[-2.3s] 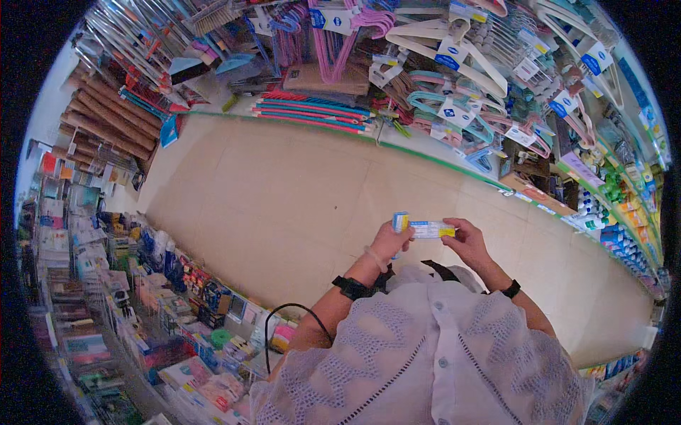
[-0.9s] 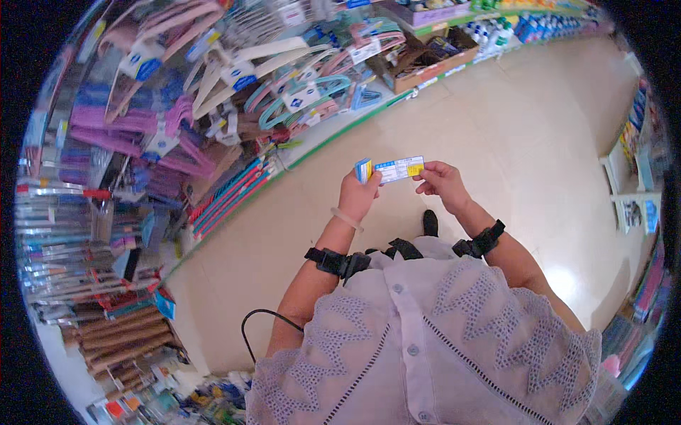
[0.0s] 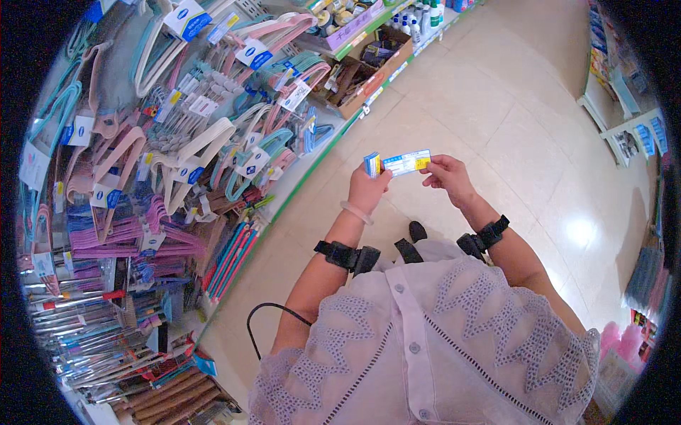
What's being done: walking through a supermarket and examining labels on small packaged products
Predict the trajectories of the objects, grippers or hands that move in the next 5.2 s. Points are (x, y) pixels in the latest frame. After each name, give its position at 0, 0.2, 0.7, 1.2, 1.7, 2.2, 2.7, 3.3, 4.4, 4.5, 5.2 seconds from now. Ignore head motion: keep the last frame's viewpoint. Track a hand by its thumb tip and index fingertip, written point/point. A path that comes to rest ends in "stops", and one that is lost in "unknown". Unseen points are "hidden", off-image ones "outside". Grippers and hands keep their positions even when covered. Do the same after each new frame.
stack of blue and yellow price labels: (372, 165) (366, 162) (387, 150) (403, 149) (315, 244) (284, 323) (278, 329) (268, 326) (228, 290) stops
blue, white and yellow price label: (406, 163) (401, 161) (422, 153) (431, 152) (336, 235) (293, 311) (284, 316) (273, 312) (234, 278) stops
blue, white and yellow price label: (194, 211) (194, 211) (194, 211) (194, 211) (194, 211) (194, 211) (194, 211) (194, 211) (204, 210) (204, 210) (219, 194)
left hand: (389, 171)/(385, 169) (382, 170)/(378, 167) (403, 160)/(398, 157) (412, 153)/(407, 146) (323, 246)/(319, 241) (292, 321)/(291, 321) (284, 325)/(284, 326) (273, 321)/(273, 322) (231, 286)/(232, 287) stops
right hand: (429, 164)/(425, 162) (424, 163)/(420, 161) (445, 159)/(440, 156) (451, 157)/(447, 155) (368, 210)/(366, 207) (278, 276)/(281, 274) (258, 287)/(262, 285) (228, 256)/(230, 253) (207, 204)/(207, 200) (207, 204)/(207, 200) (221, 190)/(222, 186)

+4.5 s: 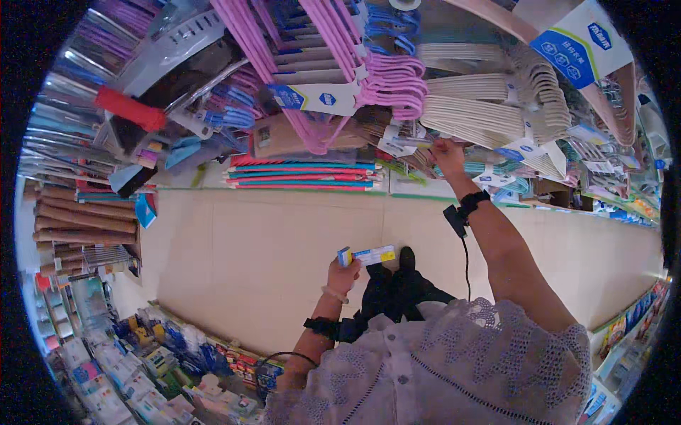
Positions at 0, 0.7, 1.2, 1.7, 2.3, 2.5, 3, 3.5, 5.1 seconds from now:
stack of blue and yellow price labels: (345, 257) (346, 250) (355, 245) (384, 243) (343, 262) (339, 265) stops
blue, white and yellow price label: (375, 256) (376, 251) (386, 248) (408, 258) (428, 221) (449, 176) (427, 136) (422, 141) (419, 141)
blue, white and yellow price label: (416, 142) (441, 151) (467, 253) (455, 253) (443, 254) stops
left hand: (359, 259)/(355, 259) (360, 253)/(357, 252) (370, 251)/(367, 249) (392, 252)/(387, 247) (355, 266)/(352, 264) (351, 268)/(348, 267) (346, 273)/(345, 273) stops
right hand: (432, 147)/(435, 143) (456, 156)/(458, 153) (485, 255)/(487, 253) (415, 258)/(415, 249) (439, 224)/(437, 219) (455, 181)/(455, 177) (437, 141)/(440, 134) stops

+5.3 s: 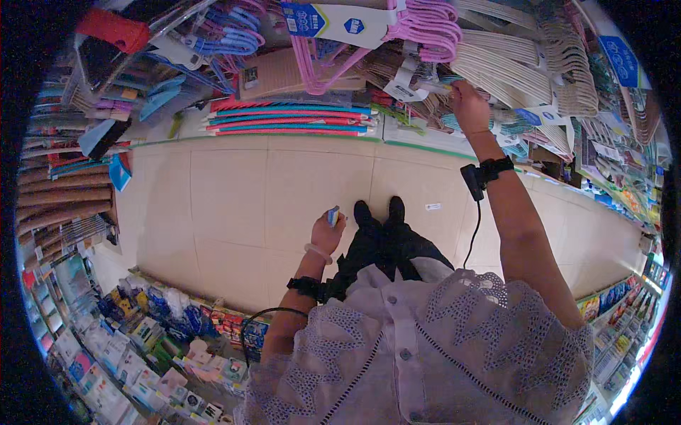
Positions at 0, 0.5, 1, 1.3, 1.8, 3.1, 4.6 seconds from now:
stack of blue and yellow price labels: (333, 216) (333, 216) (368, 151) (408, 131) (408, 92) (410, 106) (404, 73)
blue, white and yellow price label: (437, 87) (435, 86) (430, 96) (434, 121) (441, 96) (443, 110) (439, 107)
left hand: (343, 219)/(340, 219) (343, 217)/(340, 218) (375, 154)/(370, 144) (407, 131)/(409, 117) (416, 96)/(413, 85) (417, 105)/(414, 95) (423, 81)/(420, 76)
right hand: (455, 89)/(455, 84) (454, 94)/(451, 87) (449, 109)/(444, 101) (456, 135)/(450, 124) (457, 107)/(459, 103) (462, 120)/(462, 117) (458, 112)/(458, 107)

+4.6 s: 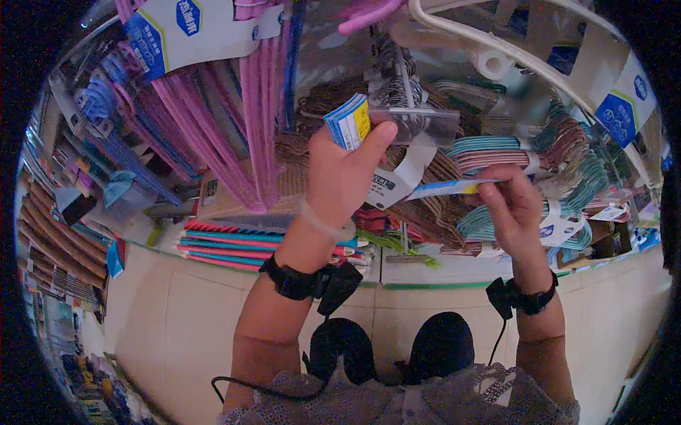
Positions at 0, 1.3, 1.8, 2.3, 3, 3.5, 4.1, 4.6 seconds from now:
stack of blue and yellow price labels: (349, 122) (351, 127) (355, 139) (355, 138) (354, 139) (351, 138) (345, 124) (346, 125)
blue, white and yellow price label: (443, 189) (437, 101) (460, 66) (437, 72) (419, 86) (473, 122) (503, 136) (471, 138)
left hand: (392, 129)/(387, 125) (390, 135)/(390, 123) (397, 140)/(391, 127) (397, 143)/(387, 128) (399, 142)/(390, 132) (390, 140)/(388, 130) (386, 124)/(386, 118) (386, 126)/(387, 119)
right hand: (484, 187)/(483, 177) (480, 135)/(484, 114) (474, 106)/(481, 91) (460, 105)/(467, 94) (454, 115)/(457, 105) (490, 143)/(490, 129) (532, 148)/(527, 127) (505, 146)/(498, 128)

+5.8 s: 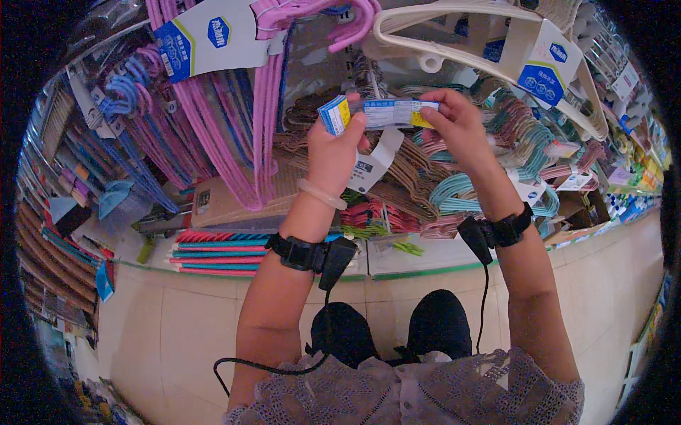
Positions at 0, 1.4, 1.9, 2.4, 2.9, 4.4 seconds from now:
stack of blue and yellow price labels: (335, 116) (327, 125) (320, 121) (319, 118) (319, 121) (323, 125)
blue, white and yellow price label: (399, 114) (378, 114) stops
left hand: (364, 115)/(356, 99) (355, 123)/(344, 103) (346, 118)/(340, 116) (346, 115)/(342, 112) (346, 120)/(344, 115) (349, 121)/(352, 126)

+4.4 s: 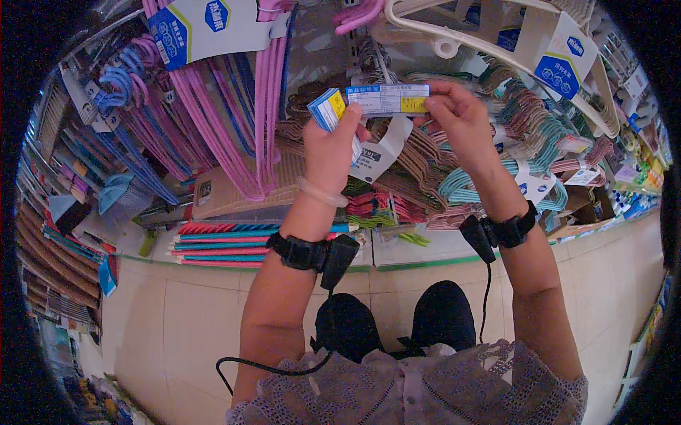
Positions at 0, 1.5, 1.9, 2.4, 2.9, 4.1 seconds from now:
left hand: (357, 106)/(361, 112) (362, 100)/(361, 105) (363, 102)/(361, 108) (356, 101)/(355, 100) (357, 109)/(356, 108) (353, 97)/(352, 95)
right hand: (429, 99)/(423, 87) (418, 92)/(416, 86) (419, 94)/(417, 86) (430, 94)/(418, 95) (432, 103)/(423, 103) (433, 88)/(428, 90)

